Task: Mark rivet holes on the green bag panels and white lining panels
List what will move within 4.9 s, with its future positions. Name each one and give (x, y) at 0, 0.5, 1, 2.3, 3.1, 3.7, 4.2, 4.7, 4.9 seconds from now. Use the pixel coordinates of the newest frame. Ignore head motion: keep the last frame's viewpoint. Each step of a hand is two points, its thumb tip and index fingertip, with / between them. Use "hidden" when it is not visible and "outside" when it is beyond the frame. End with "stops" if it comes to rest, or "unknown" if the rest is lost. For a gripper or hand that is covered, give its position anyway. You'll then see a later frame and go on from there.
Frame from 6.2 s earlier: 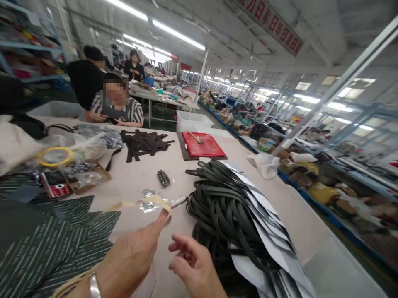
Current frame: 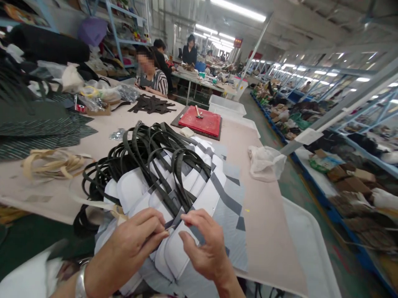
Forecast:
green bag panel with white lining: (213, 209) (213, 209) (213, 209) (213, 209) (261, 234) (237, 223) (252, 224) (277, 193) (286, 223)
left hand: (165, 229)/(161, 241) (185, 240)/(184, 244) (202, 228)/(199, 234) (191, 227)/(191, 232) (199, 224)/(195, 228) stops
right hand: (186, 232)/(181, 221) (190, 242)/(185, 243) (231, 220)/(228, 224) (199, 214)/(203, 207) (232, 209)/(230, 201) (196, 222)/(202, 215) (210, 216)/(209, 209) (330, 223)/(320, 219) (324, 239)/(321, 244)

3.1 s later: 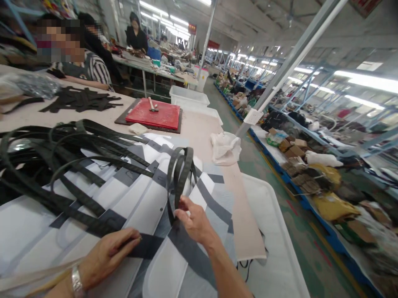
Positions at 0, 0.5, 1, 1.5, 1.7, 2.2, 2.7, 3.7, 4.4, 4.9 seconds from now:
green bag panel with white lining: (199, 232) (194, 221) (199, 219) (216, 180) (236, 203) (231, 212) (237, 213) stops
right hand: (179, 209)/(178, 201) (149, 234)/(157, 223) (159, 224)/(157, 216) (265, 196)/(261, 192) (268, 208)/(267, 213) (244, 218)/(246, 217) (162, 243)/(159, 234) (155, 239)/(154, 239) (155, 252)/(154, 239) (156, 248)/(149, 253)

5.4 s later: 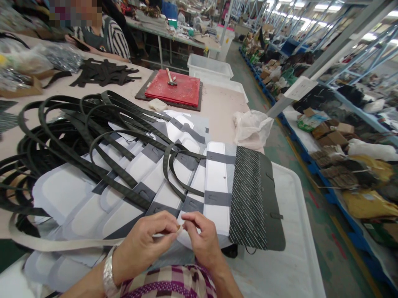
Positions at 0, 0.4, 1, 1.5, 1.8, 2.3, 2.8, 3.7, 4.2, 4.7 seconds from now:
green bag panel with white lining: (220, 188) (220, 188) (220, 188) (220, 188) (220, 188) (220, 188) (220, 189) (254, 199) (253, 195) (253, 195)
left hand: (176, 231)/(178, 240) (172, 231)/(174, 242) (183, 218)/(184, 225) (187, 205)/(187, 212) (177, 205)/(182, 210) (176, 205)/(182, 208) (176, 204)/(182, 204) (190, 210)/(183, 217) (190, 219)/(188, 207) (182, 216)/(185, 213)
right hand: (186, 224)/(179, 223) (183, 233)/(177, 233) (190, 222)/(184, 223) (223, 181)/(222, 185) (224, 175)/(224, 178) (231, 173)/(232, 175) (186, 185)/(185, 184) (284, 204)/(284, 206) (192, 220)/(186, 217) (189, 215)/(184, 220)

